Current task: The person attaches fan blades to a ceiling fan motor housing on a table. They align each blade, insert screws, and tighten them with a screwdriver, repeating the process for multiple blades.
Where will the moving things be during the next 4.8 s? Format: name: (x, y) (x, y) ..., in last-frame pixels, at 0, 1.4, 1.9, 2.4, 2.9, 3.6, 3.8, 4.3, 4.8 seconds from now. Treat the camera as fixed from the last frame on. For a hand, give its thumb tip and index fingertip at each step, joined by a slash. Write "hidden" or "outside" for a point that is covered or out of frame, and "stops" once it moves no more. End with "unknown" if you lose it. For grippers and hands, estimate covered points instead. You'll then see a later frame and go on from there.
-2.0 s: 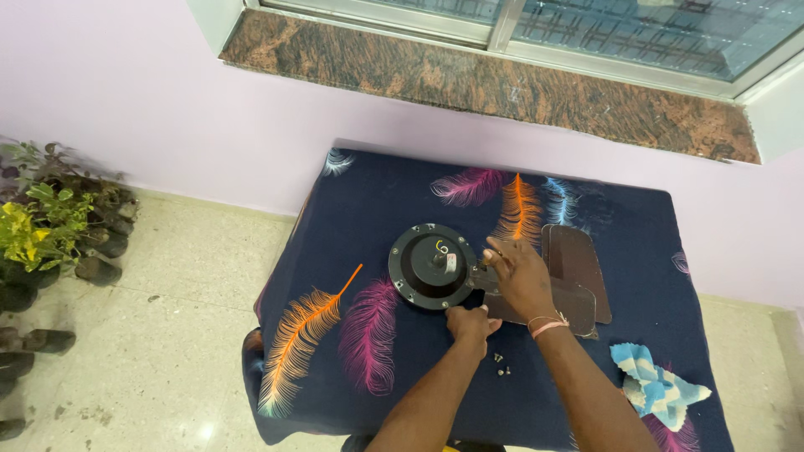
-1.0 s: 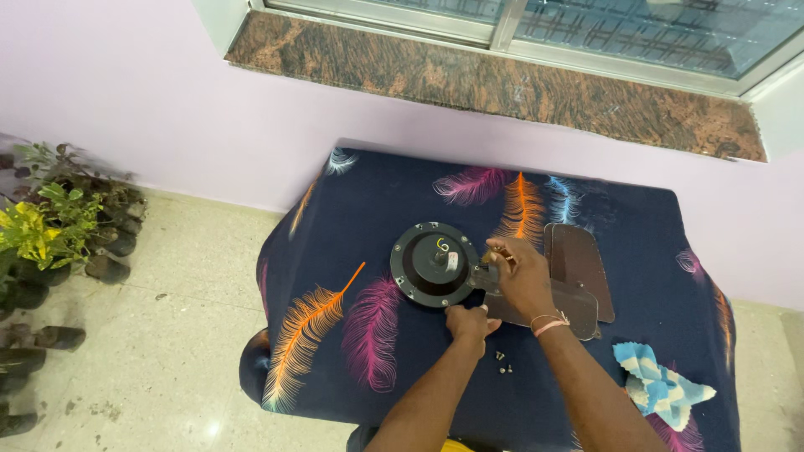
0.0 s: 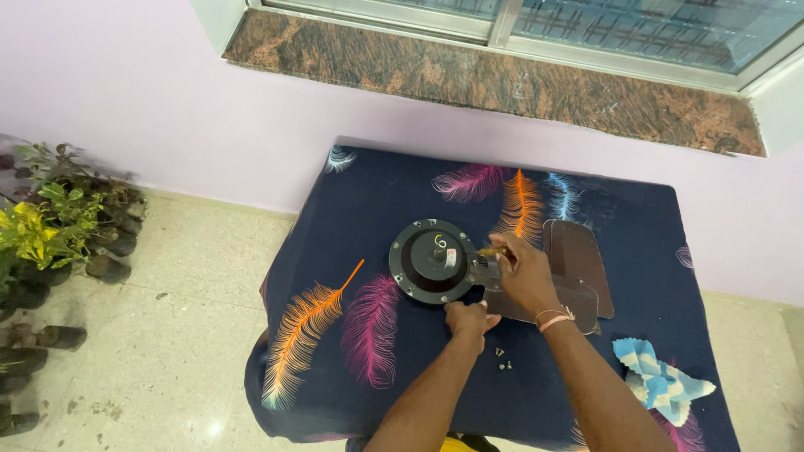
yellow-handled screwdriver: (491, 251) (475, 256) (470, 259) (511, 298) (524, 361) (519, 363) (513, 360) (509, 361) (535, 343)
right hand: (498, 256)/(495, 235) (481, 261)/(475, 251) (473, 262)/(469, 254) (503, 302)/(505, 290) (517, 365)/(516, 353) (515, 367)/(510, 349) (515, 367)/(505, 353) (504, 374)/(500, 353) (516, 340)/(528, 328)

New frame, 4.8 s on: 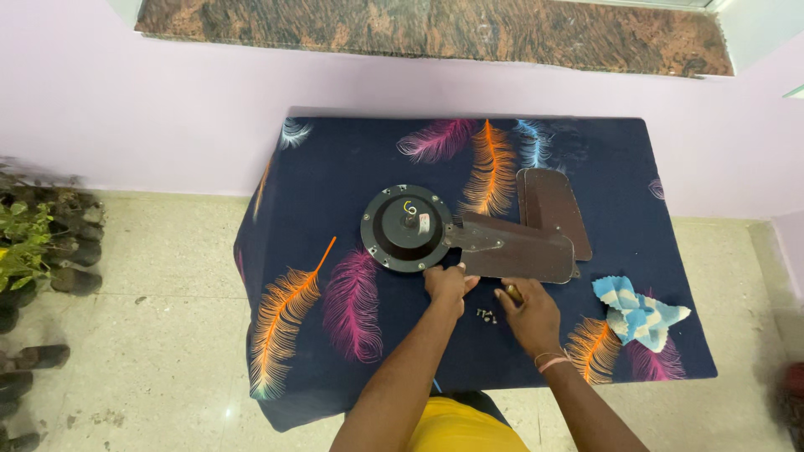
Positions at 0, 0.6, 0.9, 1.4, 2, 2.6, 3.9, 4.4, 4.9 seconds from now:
yellow-handled screwdriver: (513, 293) (484, 225) (486, 197) (464, 206) (464, 210) (462, 211) (454, 218) stops
right hand: (495, 292)/(505, 279) (476, 233)/(474, 217) (470, 202)/(477, 178) (458, 213)/(463, 192) (460, 214)/(463, 197) (457, 214)/(461, 197) (452, 216)/(453, 201) (446, 220)/(454, 205) (441, 221)/(473, 226)

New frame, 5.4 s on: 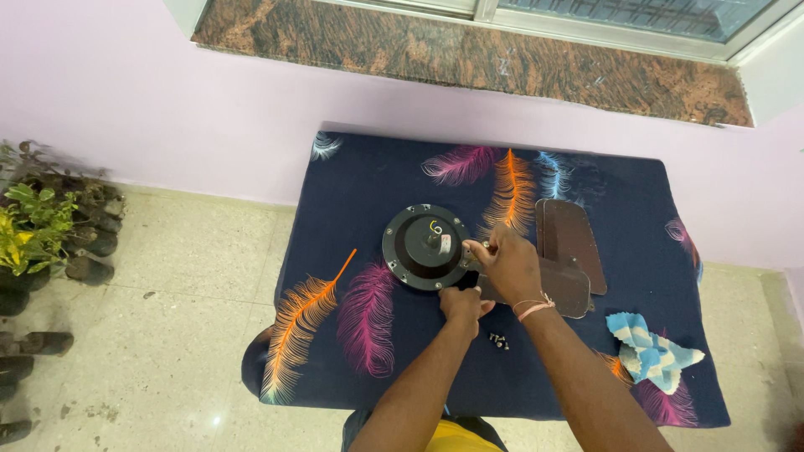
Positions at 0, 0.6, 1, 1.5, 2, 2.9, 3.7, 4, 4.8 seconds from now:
left hand: (477, 290)/(459, 286) (479, 287)/(461, 289) (479, 285)/(462, 284) (479, 287)/(461, 282) (479, 285)/(463, 284) (480, 285)/(466, 279) (491, 284)/(495, 282) (477, 284)/(478, 272) (444, 301)/(471, 254)
right hand: (465, 246)/(495, 252) (469, 255)/(477, 251) (478, 253)/(477, 244) (474, 253)/(481, 250) (472, 251)/(480, 251) (474, 249)/(481, 250) (475, 251)/(479, 242) (479, 253)/(476, 243) (480, 250)/(484, 236)

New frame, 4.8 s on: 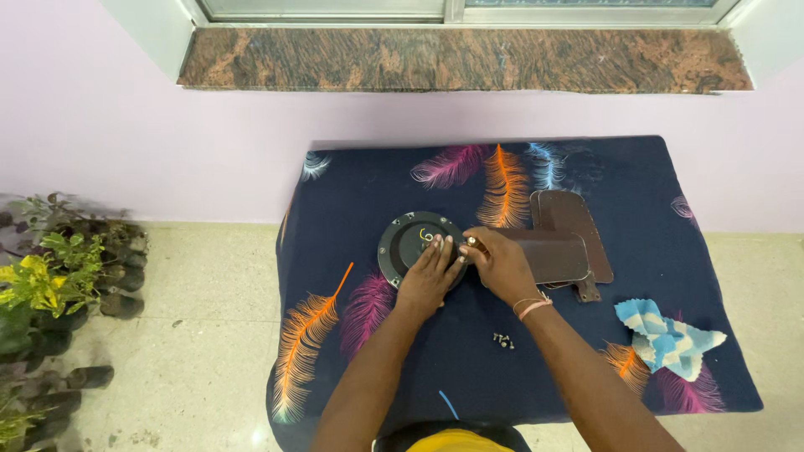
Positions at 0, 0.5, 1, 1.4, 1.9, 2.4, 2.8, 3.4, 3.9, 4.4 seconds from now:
brown fan blade: (535, 256) (535, 256) (535, 256) (539, 264) (536, 262) (536, 282) (533, 283) (533, 246) stops
left hand: (442, 300)/(463, 251) (445, 287)/(460, 258) (446, 290)/(425, 252) (463, 266)/(405, 225) (450, 289)/(448, 239) (433, 304)/(458, 260) (448, 275)/(461, 254) stops

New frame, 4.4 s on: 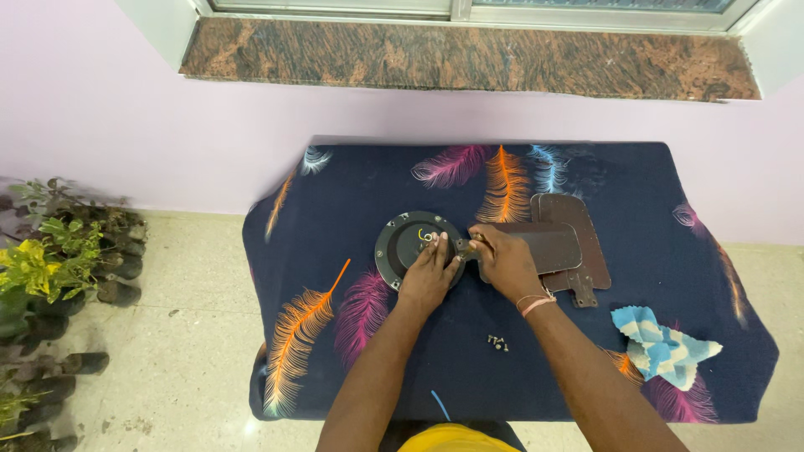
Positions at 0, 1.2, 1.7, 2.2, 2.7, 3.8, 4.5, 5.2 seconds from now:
right hand: (474, 241)/(473, 228) (467, 244)/(469, 231) (481, 241)/(472, 221) (479, 243)/(469, 229) (476, 243)/(472, 229) (476, 245)/(472, 237) (482, 261)/(468, 244) (471, 246)/(472, 229)

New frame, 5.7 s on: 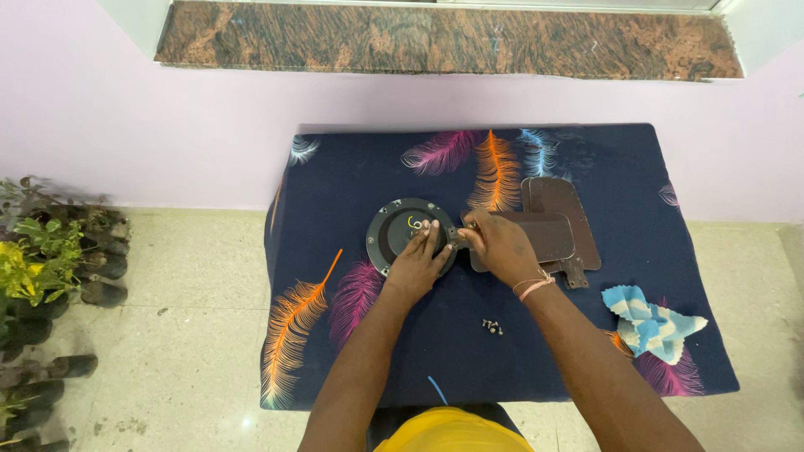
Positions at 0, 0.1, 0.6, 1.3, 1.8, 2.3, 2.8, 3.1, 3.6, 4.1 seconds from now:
left hand: (438, 266)/(450, 244) (439, 265)/(451, 243) (440, 267)/(452, 244) (436, 267)/(452, 246) (435, 267)/(450, 245) (450, 267)/(406, 230) (453, 252)/(394, 222) stops

